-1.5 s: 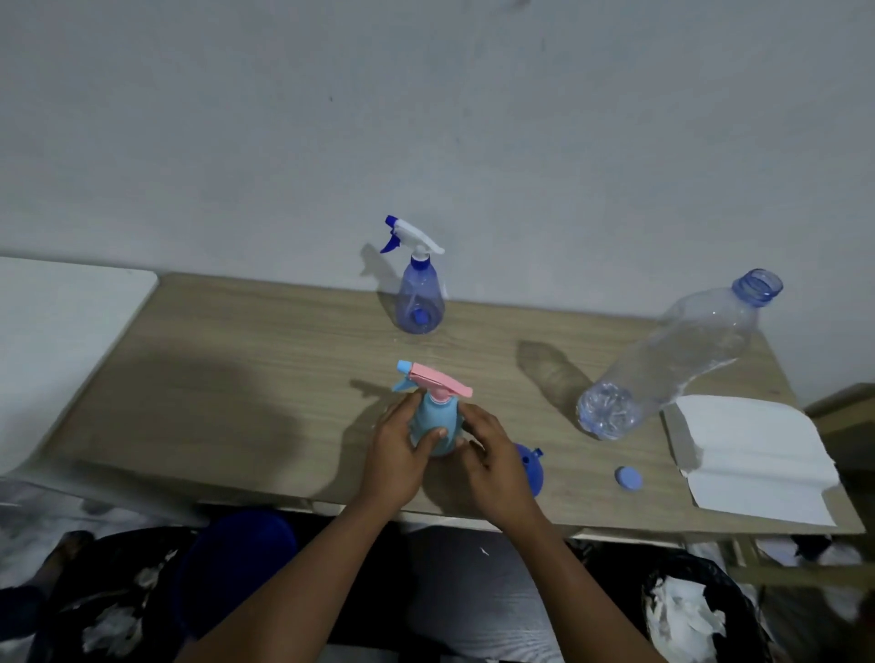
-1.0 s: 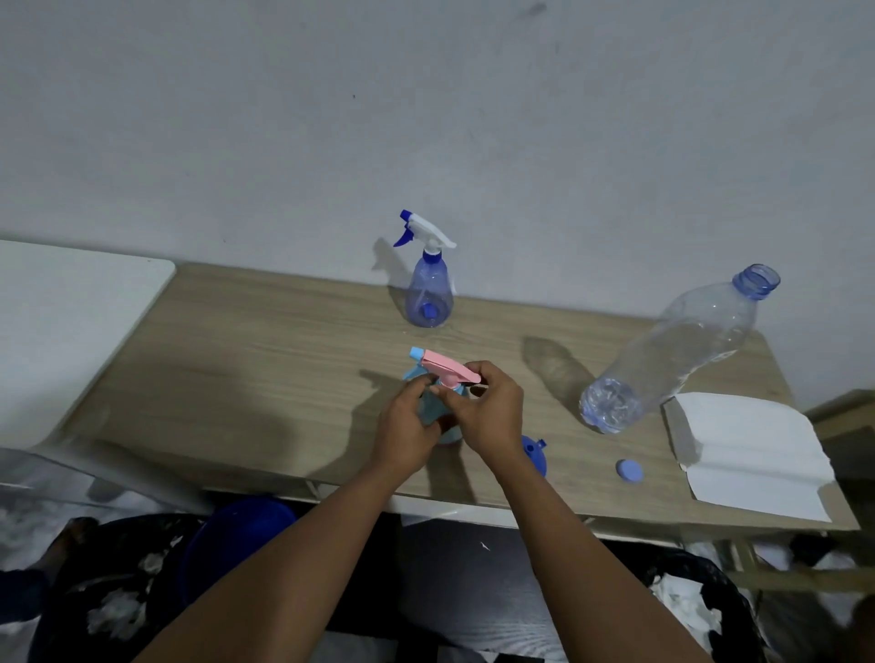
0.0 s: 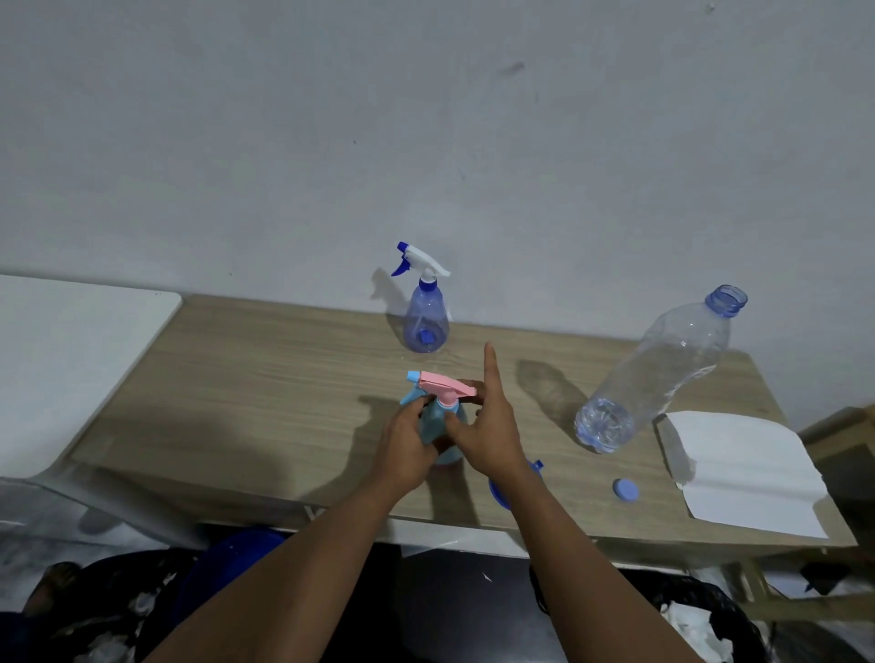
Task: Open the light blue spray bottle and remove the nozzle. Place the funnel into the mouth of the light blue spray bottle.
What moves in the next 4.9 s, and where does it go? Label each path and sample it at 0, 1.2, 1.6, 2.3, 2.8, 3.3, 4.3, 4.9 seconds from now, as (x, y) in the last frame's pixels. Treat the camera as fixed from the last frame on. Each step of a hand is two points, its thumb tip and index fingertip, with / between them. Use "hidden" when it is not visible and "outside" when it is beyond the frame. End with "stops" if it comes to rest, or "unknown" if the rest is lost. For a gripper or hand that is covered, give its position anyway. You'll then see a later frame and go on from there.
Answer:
pink and blue spray nozzle: (443, 387) (528, 283) (496, 359) stops
blue funnel: (511, 485) (511, 485) (511, 485) (511, 485) (514, 478) (495, 424) (472, 386) (440, 386)
right hand: (440, 412)/(489, 348) (525, 305)/(544, 283) (498, 369)/(520, 361) (524, 379)/(528, 388) (494, 497)/(520, 466) (479, 439)/(514, 422) (439, 419)/(460, 359) (410, 430)/(430, 332)

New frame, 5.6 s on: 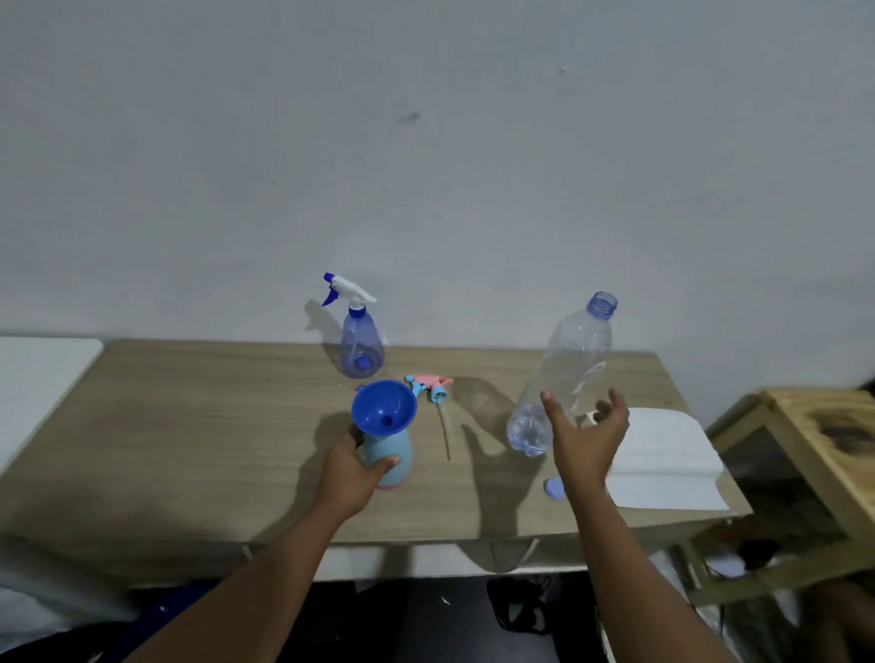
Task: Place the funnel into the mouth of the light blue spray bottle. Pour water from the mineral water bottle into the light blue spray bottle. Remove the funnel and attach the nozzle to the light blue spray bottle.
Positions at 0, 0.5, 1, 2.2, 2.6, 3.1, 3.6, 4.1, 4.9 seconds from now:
blue funnel: (384, 409) (384, 409) (391, 406) (392, 406) (390, 408) (389, 409) (390, 410) (390, 408) (432, 369)
clear mineral water bottle: (563, 373) (561, 367) (505, 419) (553, 415) (542, 425) (558, 389) (549, 380) stops
left hand: (396, 462)/(375, 427) (415, 454)/(380, 416) (415, 438)/(372, 393) (415, 437)/(374, 392) (415, 437)/(375, 393) (417, 439)/(373, 395) (418, 438)/(376, 393) (412, 442)/(372, 394) (397, 450)/(381, 418)
right hand: (544, 396)/(601, 392) (542, 354)/(592, 327) (462, 417)/(484, 345) (478, 436)/(457, 364) (475, 434)/(469, 359) (535, 369)/(584, 327) (539, 372)/(603, 333) (384, 420)/(415, 379) (412, 385)/(460, 340)

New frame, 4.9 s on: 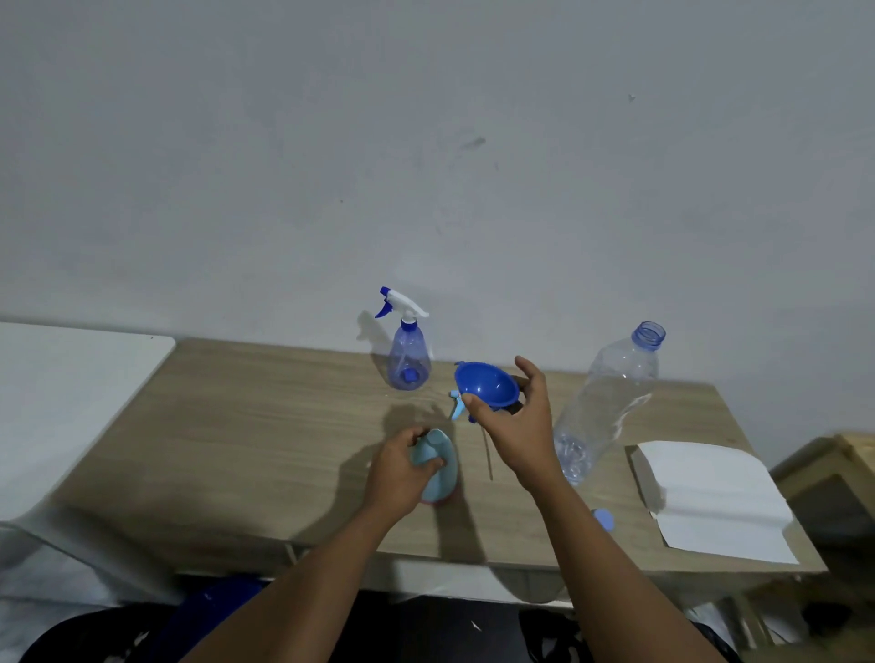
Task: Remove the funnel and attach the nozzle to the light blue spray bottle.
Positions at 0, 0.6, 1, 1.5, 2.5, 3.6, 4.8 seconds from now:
light blue spray bottle body: (437, 465) (422, 461) (422, 461) (421, 458) (420, 460) (413, 463) (412, 463)
pink and blue spray nozzle: (458, 402) (458, 402) (458, 402) (470, 396) (445, 339) (411, 417) (425, 416)
blue funnel: (485, 387) (481, 493) (471, 499) stops
left hand: (443, 464)/(428, 431) (429, 457)/(415, 431) (431, 455)/(415, 429) (428, 458)/(414, 430) (430, 458)/(414, 432) (416, 461)/(408, 429) (420, 460)/(414, 437)
right hand: (464, 401)/(513, 360) (461, 522)/(480, 471) (452, 537)/(478, 465) (486, 407)/(487, 413) (450, 361)/(450, 352) (416, 437)/(424, 424) (417, 440)/(422, 426)

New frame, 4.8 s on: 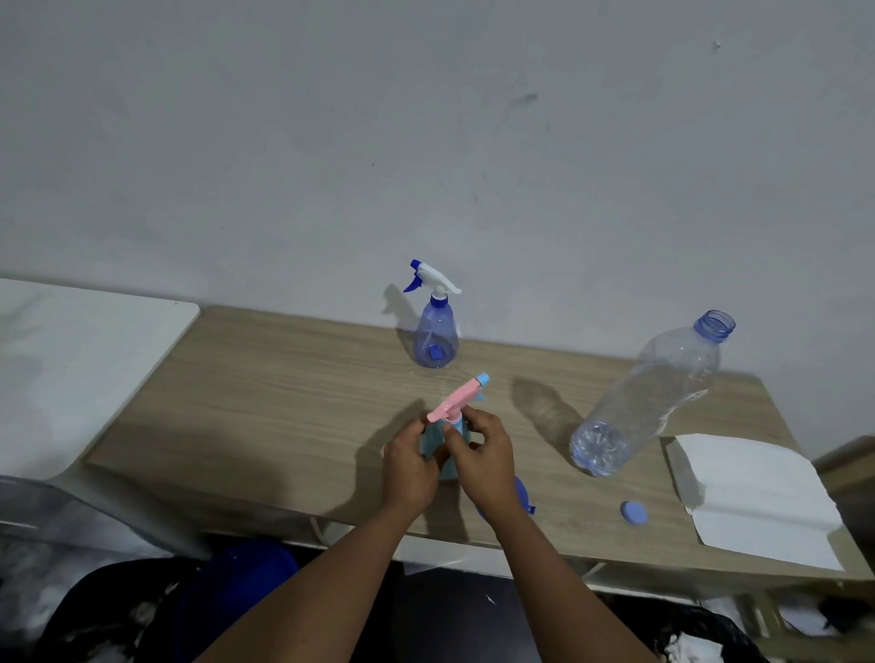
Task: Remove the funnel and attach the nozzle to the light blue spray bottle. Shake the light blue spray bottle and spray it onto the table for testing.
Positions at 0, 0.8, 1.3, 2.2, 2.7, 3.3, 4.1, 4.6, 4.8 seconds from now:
light blue spray bottle body: (440, 446) (440, 449) (441, 447) (442, 448) (491, 508) (554, 541) (511, 353) (503, 346) (503, 346)
pink and blue spray nozzle: (458, 401) (460, 404) (459, 401) (471, 394) (487, 396) (508, 434) (522, 305) (510, 292) (512, 296)
left hand: (448, 443)/(443, 419) (447, 452)/(439, 420) (448, 451)/(438, 416) (443, 483)/(439, 433) (418, 506)/(372, 443) (421, 520)/(373, 445) (423, 523)/(374, 438) stops
right hand: (447, 424)/(452, 409) (441, 422)/(457, 413) (444, 422)/(445, 409) (455, 405)/(478, 373) (482, 378)/(457, 407) (500, 413)/(483, 434) (526, 315)/(528, 319) (512, 302)/(521, 292) (513, 312)/(544, 292)

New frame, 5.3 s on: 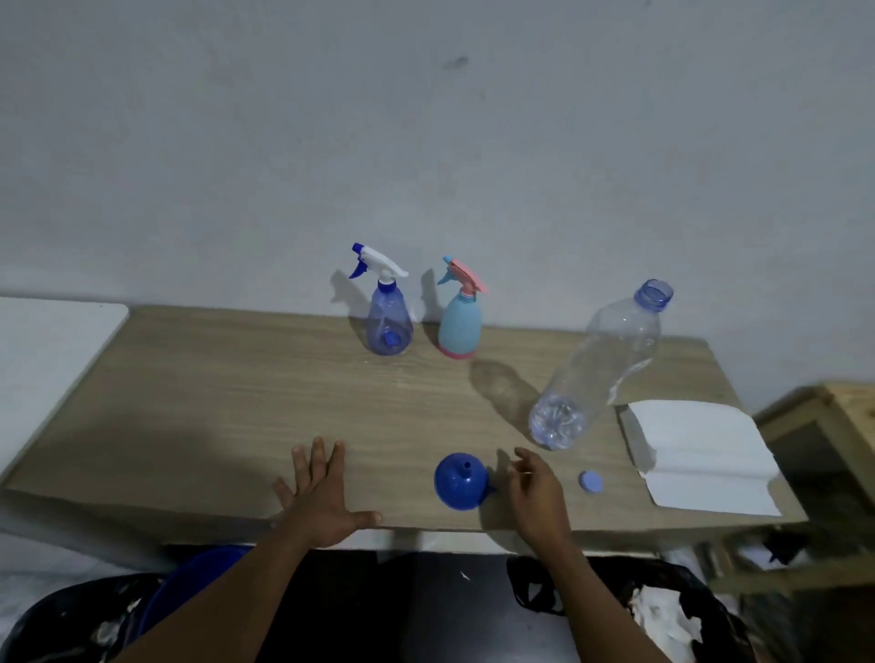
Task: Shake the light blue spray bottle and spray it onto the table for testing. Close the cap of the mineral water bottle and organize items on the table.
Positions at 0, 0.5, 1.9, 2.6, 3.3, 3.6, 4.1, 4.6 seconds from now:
clear mineral water bottle: (600, 365) (600, 365) (625, 378) (624, 380) (620, 382) (614, 367) (596, 328) (586, 326)
small blue bottle cap: (591, 481) (593, 483) (698, 291) (700, 297) (709, 295) (669, 294) (649, 253) (628, 246)
left hand: (388, 515)/(337, 441) (446, 477)/(424, 417) (673, 354)/(619, 298) (670, 354)/(610, 301) (654, 380)/(606, 310) (603, 402)/(599, 354) (581, 368)/(583, 326) (567, 371)/(557, 322)
right hand: (511, 466)/(515, 450) (583, 485)/(585, 467) (656, 296)/(642, 279) (639, 294)/(645, 281) (669, 315)/(676, 277) (633, 388)/(630, 352) (601, 361)/(613, 338) (587, 353)/(608, 328)

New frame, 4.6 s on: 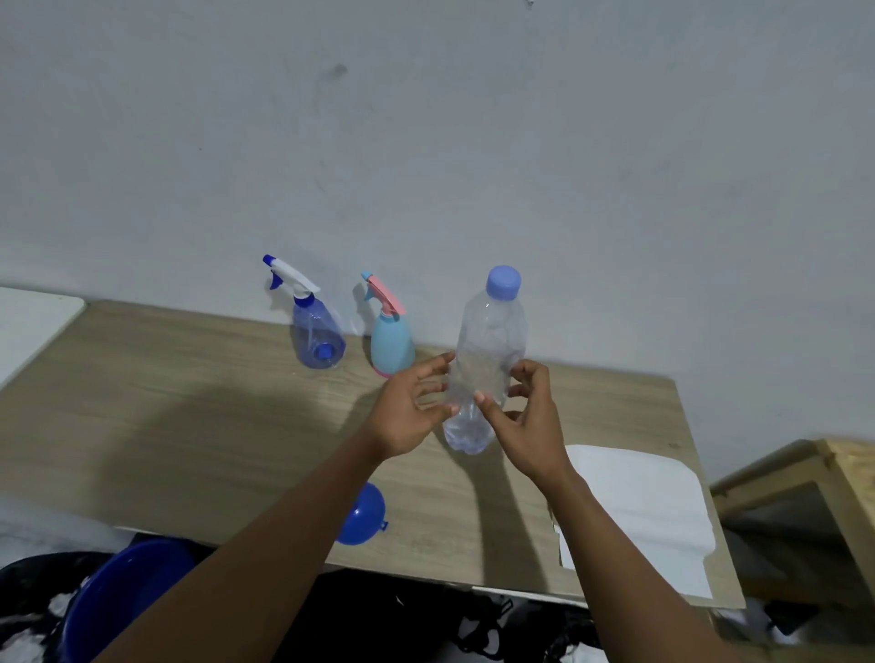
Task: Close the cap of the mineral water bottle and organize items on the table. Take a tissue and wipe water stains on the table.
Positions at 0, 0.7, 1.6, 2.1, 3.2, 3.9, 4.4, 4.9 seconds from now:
blue funnel: (362, 514) (370, 496) (454, 362) (454, 360) (441, 360) stops
clear mineral water bottle: (485, 362) (482, 362) (523, 299) (516, 303) stops
small blue bottle cap: (503, 282) (500, 287) (549, 226) stops
white tissue: (643, 515) (643, 515) (643, 515) (643, 515) (643, 515) (634, 528) (640, 534) (644, 550)
left hand: (458, 410)/(453, 355) (379, 508)/(366, 481) (443, 362)/(448, 351) (443, 374)/(453, 335) (521, 533)/(512, 489) (588, 581)/(581, 576) (590, 588)/(587, 543) (603, 541)/(601, 531)
right hand: (479, 393)/(510, 367) (474, 394)/(508, 366) (510, 325)/(541, 310) (508, 329)/(550, 307) (585, 531)/(598, 508) (685, 583)/(686, 586) (689, 582)/(686, 567) (699, 586)/(698, 536)

